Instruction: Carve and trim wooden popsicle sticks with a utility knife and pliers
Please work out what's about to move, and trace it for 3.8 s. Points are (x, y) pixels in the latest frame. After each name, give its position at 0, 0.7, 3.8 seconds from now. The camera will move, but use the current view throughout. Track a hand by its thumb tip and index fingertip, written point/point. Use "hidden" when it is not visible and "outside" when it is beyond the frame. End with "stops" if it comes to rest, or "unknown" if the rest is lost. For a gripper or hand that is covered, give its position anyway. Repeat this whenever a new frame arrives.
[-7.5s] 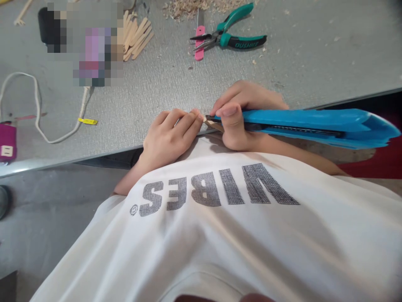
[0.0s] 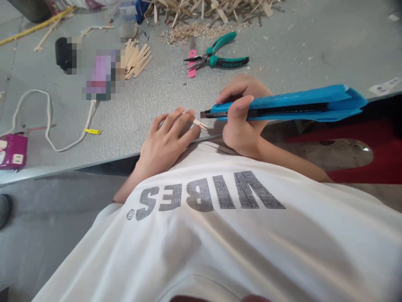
blue utility knife: hidden (269, 102) (271, 138)
wooden popsicle stick: (199, 124) (198, 124) (203, 131)

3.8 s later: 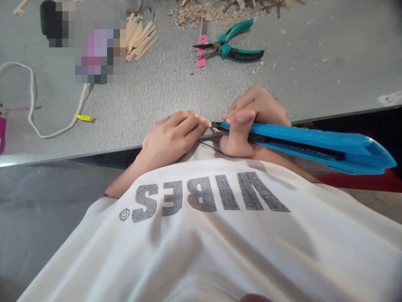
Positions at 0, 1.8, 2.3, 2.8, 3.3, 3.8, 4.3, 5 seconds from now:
blue utility knife: (295, 142) hidden hidden (311, 119) (355, 28) outside outside (217, 72)
wooden popsicle stick: (210, 128) (212, 126) (213, 126) (213, 126) (203, 125) (186, 54) (168, 47) (172, 45)
left hand: (197, 135)/(207, 126) (201, 130)/(203, 127) (200, 127)/(203, 126) (199, 131)/(203, 126) (186, 122)/(188, 127) (182, 65)/(179, 72) (170, 55)/(171, 64) (177, 61)/(167, 66)

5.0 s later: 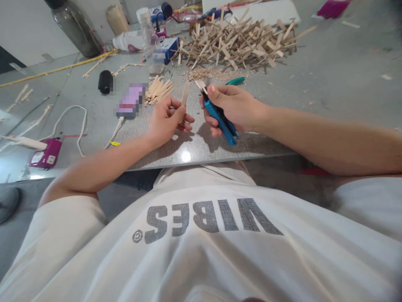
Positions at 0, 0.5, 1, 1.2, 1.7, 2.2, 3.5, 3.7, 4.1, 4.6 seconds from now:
blue utility knife: (217, 115) (220, 132) (220, 136) (220, 135) (222, 139) (224, 140) (227, 134) (228, 134) (228, 133) (224, 136)
wooden popsicle stick: (185, 96) (189, 98) (191, 101) (192, 102) (193, 103) stops
left hand: (188, 105)/(180, 109) (192, 106)/(185, 112) (198, 108)/(186, 115) (198, 108)/(186, 115) (196, 110)/(188, 117) (196, 111)/(190, 119) (199, 110)/(191, 116) stops
right hand: (195, 84)/(203, 106) (185, 113)/(198, 116) (185, 110)/(195, 117) (186, 110)/(195, 116) (189, 112)/(198, 119) (194, 114)/(201, 124) (187, 115)/(200, 117) (189, 114)/(201, 120) (188, 116)/(202, 117) (188, 112)/(198, 117)

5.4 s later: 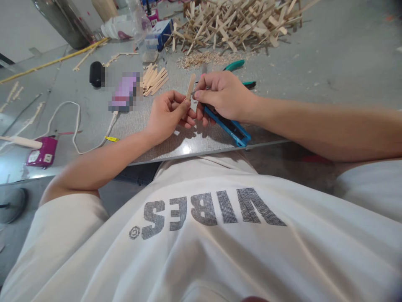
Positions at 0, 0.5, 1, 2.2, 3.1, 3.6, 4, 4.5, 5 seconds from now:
blue utility knife: (222, 123) (225, 126) (228, 129) (224, 124) (224, 128) (228, 123) (226, 121) (230, 117) (233, 116)
left hand: (190, 98)/(187, 104) (191, 104)/(187, 107) (197, 108)/(188, 111) (192, 103)/(188, 98) (190, 106)/(187, 103) (194, 99)/(189, 98) (188, 102)/(189, 96) (189, 103)/(189, 96) (193, 108)/(194, 97)
right hand: (189, 99)/(196, 98) (194, 103)/(198, 105) (190, 107)/(199, 112) (194, 101)/(198, 101) (194, 107)/(197, 108) (186, 102)/(197, 105) (188, 100)/(197, 101) (194, 99)/(202, 99) (192, 101)/(199, 103)

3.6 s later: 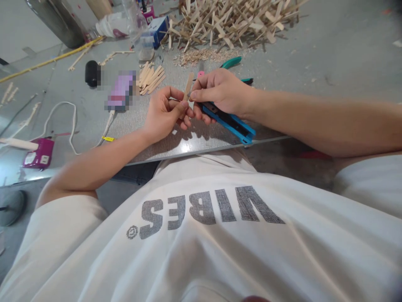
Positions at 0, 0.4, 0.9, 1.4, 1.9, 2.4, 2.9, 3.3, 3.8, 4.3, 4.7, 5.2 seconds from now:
blue utility knife: (225, 121) (224, 119) (227, 115) (230, 114) (228, 115) (229, 113) (226, 107) (225, 106) (223, 108) (223, 112) (224, 116) (224, 121)
wooden popsicle stick: (188, 90) (187, 88) (188, 90) (190, 94) (191, 99) (188, 95) (188, 95) (188, 96) (188, 96) (189, 97) (187, 93) (185, 92)
left hand: (191, 97)/(186, 96) (185, 101)/(186, 94) (186, 101)/(186, 94) (190, 107)/(191, 95) (193, 109)/(191, 103) (191, 105)/(190, 98) (194, 103)/(188, 101) (189, 103)/(187, 102) (193, 101)/(186, 104) (194, 107)/(186, 109) (194, 101)/(183, 104) (190, 101)/(182, 101)
right hand: (183, 100)/(194, 103) (185, 99)/(194, 99) (191, 97)/(199, 97) (188, 100)/(196, 101) (196, 104)/(195, 109) (189, 100)/(196, 102) (194, 105)/(193, 103) (196, 104)/(191, 108) (193, 104)/(191, 106) (192, 109)/(194, 108) (192, 104)/(192, 106) (185, 102)/(195, 102)

